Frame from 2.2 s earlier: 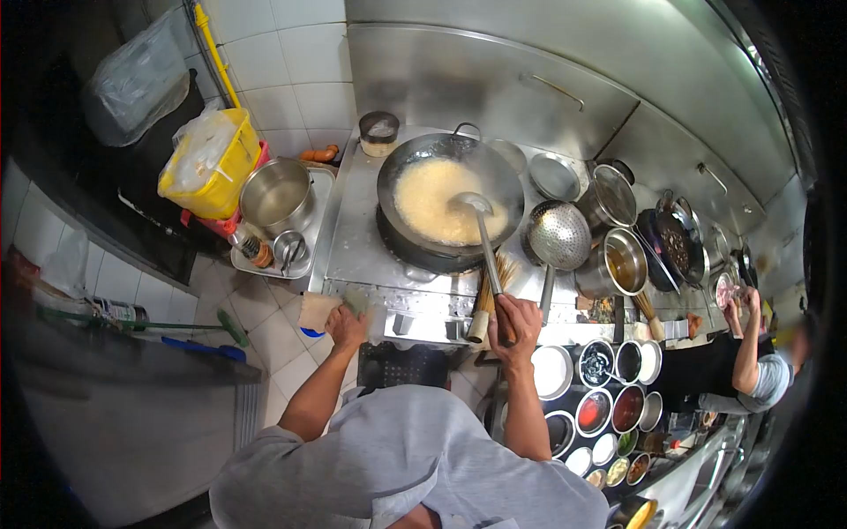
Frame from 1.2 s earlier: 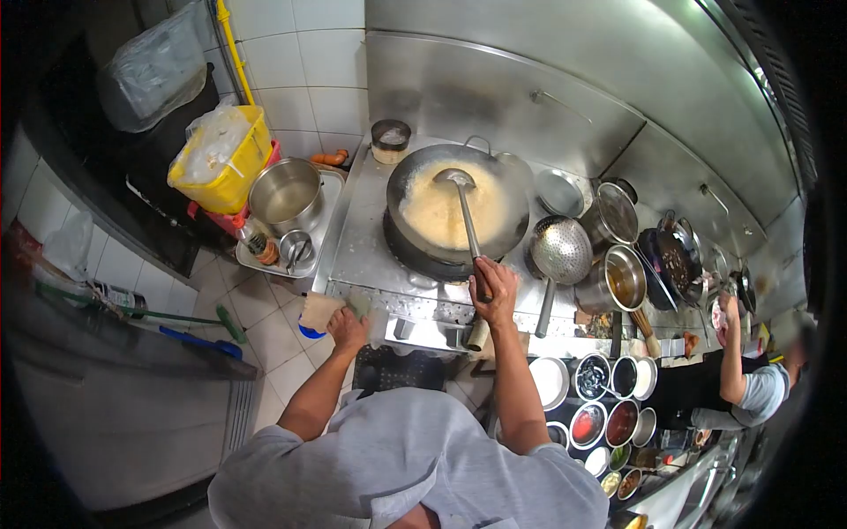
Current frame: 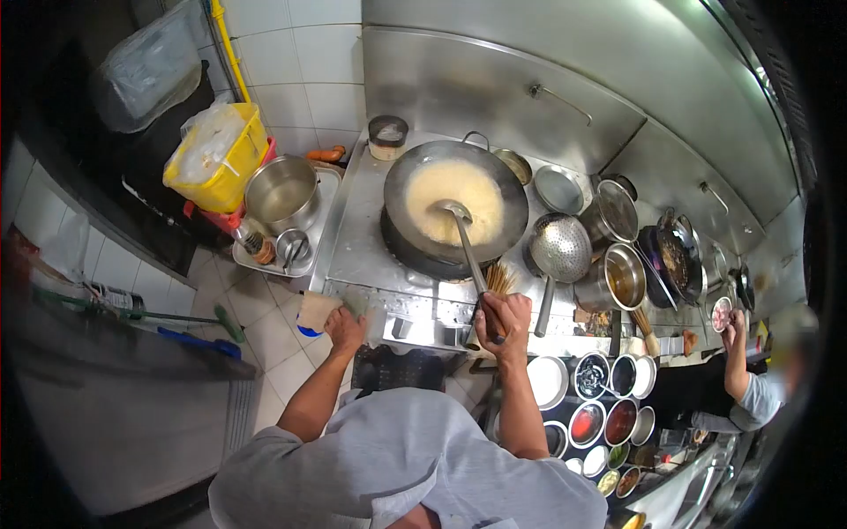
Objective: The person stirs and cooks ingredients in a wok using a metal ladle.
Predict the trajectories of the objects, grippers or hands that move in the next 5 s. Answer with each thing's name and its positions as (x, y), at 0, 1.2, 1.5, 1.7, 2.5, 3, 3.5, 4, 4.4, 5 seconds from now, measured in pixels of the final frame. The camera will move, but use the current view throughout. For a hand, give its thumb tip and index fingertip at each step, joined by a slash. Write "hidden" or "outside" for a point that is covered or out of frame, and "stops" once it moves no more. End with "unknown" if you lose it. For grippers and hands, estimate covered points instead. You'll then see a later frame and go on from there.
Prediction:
long-handled metal ladle: (468, 251) (479, 261) (477, 261) (462, 245) (473, 235) (481, 268) (463, 236) (470, 225) (465, 253) (431, 231)
right hand: (485, 315)/(489, 298) (485, 334)/(491, 316) (496, 328)/(502, 315) (479, 312)/(484, 297) (477, 299)/(481, 281) (495, 338)/(501, 324) (479, 295)/(483, 281) (474, 285)/(479, 268) (465, 328)/(472, 309) (453, 293)/(459, 281)

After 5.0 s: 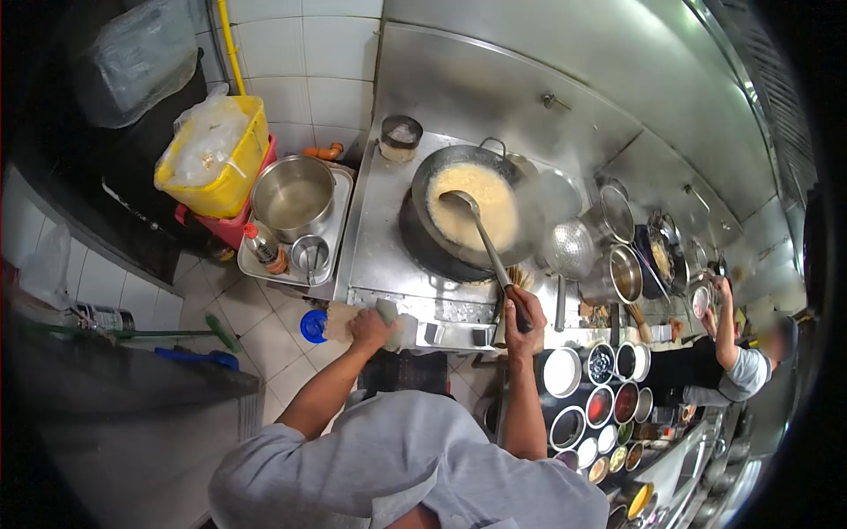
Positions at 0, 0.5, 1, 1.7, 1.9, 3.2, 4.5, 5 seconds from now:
long-handled metal ladle: (488, 243) (498, 228) (534, 268) (506, 236) (506, 226) (506, 236) (512, 255) (512, 231)
right hand: (511, 301)/(516, 290) (497, 282)/(504, 266) (543, 335)/(551, 317) (520, 296)/(527, 281) (513, 288)/(518, 271) (518, 295)/(526, 281) (532, 312)/(537, 301) (516, 288)/(524, 273)

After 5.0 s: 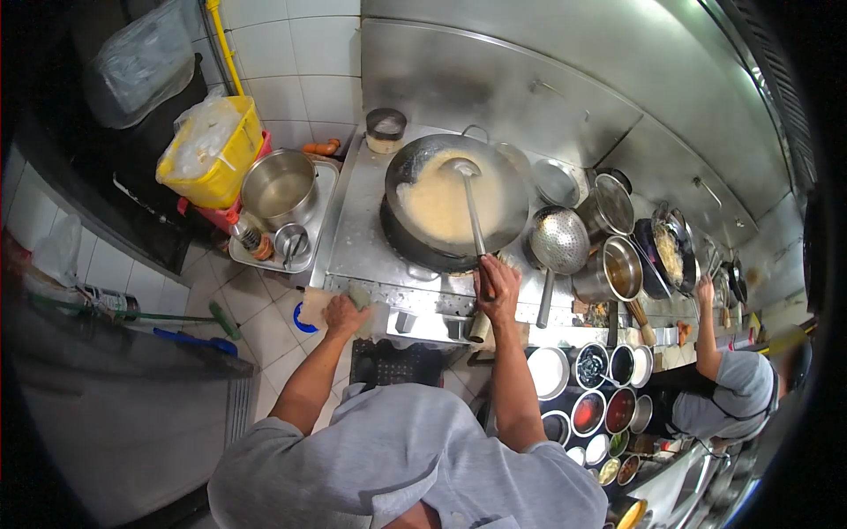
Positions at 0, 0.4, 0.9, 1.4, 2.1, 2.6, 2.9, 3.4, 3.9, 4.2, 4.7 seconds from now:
long-handled metal ladle: (474, 214) (485, 248) (475, 242) (470, 213) (484, 256) (465, 225) (473, 213) (489, 254) (475, 238) (465, 212) (491, 234)
right hand: (479, 275)/(486, 258) (494, 326)/(502, 306) (506, 307)/(511, 294) (476, 276)/(480, 259) (501, 337)/(510, 321) (477, 292)/(485, 276) (477, 281)/(482, 262) (496, 333)/(505, 316) (503, 304)/(508, 291) (479, 273)/(488, 260) (498, 304)/(508, 285)

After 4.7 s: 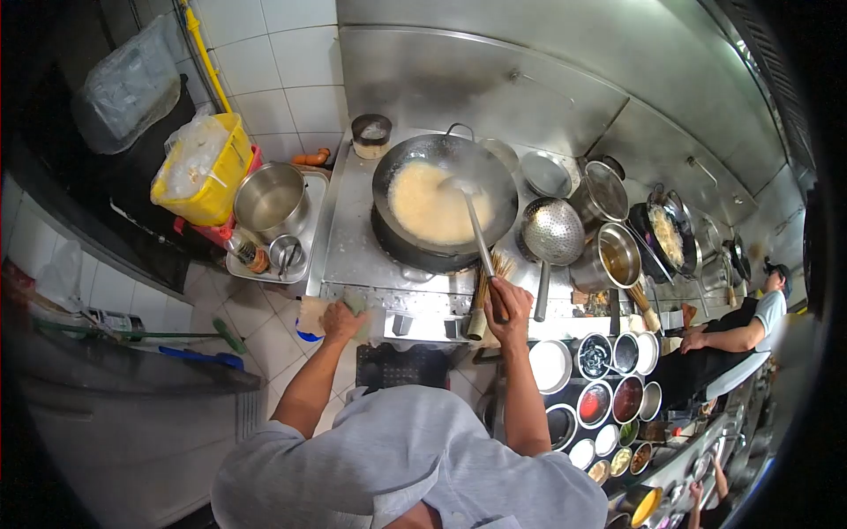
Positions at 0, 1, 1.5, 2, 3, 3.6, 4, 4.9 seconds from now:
long-handled metal ladle: (476, 230) (451, 211) (473, 240) (474, 256) (467, 229) (477, 255) (457, 230) (471, 244)
right hand: (489, 301)/(497, 280) (465, 272)/(472, 254) (488, 316)/(493, 296) (501, 326)/(507, 313) (476, 297)/(481, 278) (504, 322)/(510, 308) (477, 293)/(481, 277) (482, 321)/(488, 301)

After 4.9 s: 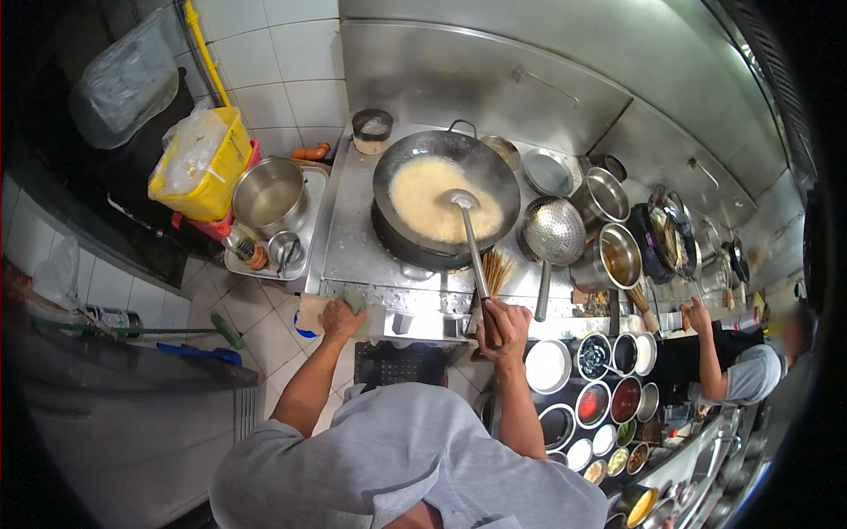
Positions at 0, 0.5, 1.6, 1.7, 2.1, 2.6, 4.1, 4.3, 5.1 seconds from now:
long-handled metal ladle: (474, 245) (477, 254) (472, 241) (474, 249) (477, 260) (453, 218) (459, 236) (454, 218) (478, 250)
right hand: (484, 322)/(491, 303) (505, 327)/(511, 312) (480, 320)/(488, 298) (485, 329)/(493, 308) (502, 333)/(511, 317) (470, 281)/(476, 264) (479, 298)/(485, 282) (472, 279)/(478, 263) (497, 328)/(504, 309)

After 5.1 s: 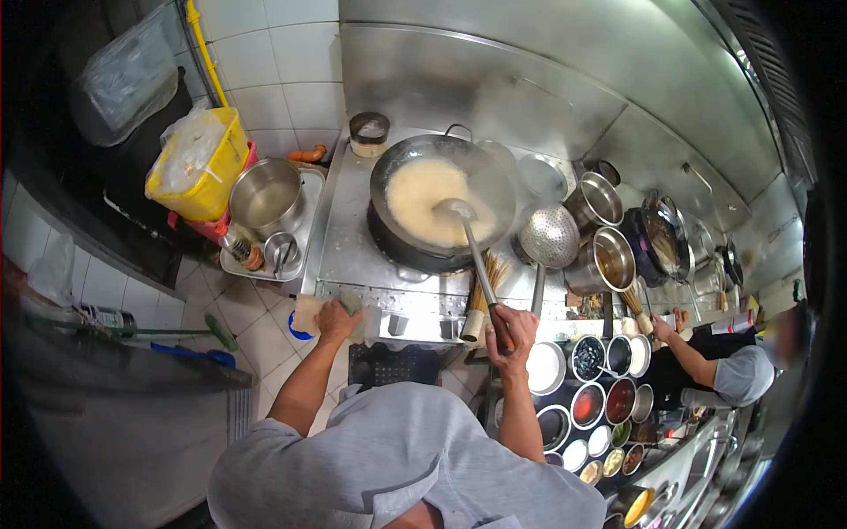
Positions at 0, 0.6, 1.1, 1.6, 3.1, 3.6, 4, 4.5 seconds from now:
long-handled metal ladle: (475, 251) (449, 228) (459, 220) (466, 250) (491, 256) (465, 222) (482, 220) (515, 279)
left hand: (359, 314)/(337, 304) (358, 314)/(337, 306) (359, 315)/(337, 306) (358, 315)/(337, 305) (445, 269)/(442, 252) (447, 261)/(446, 258) (447, 262)/(446, 256) (442, 260)/(440, 253)
right hand: (494, 327)/(500, 309) (468, 291)/(476, 276) (468, 284)/(472, 264) (484, 330)/(492, 314) (510, 328)/(519, 310) (476, 282)/(484, 268) (472, 281)/(480, 261) (498, 323)/(511, 312)

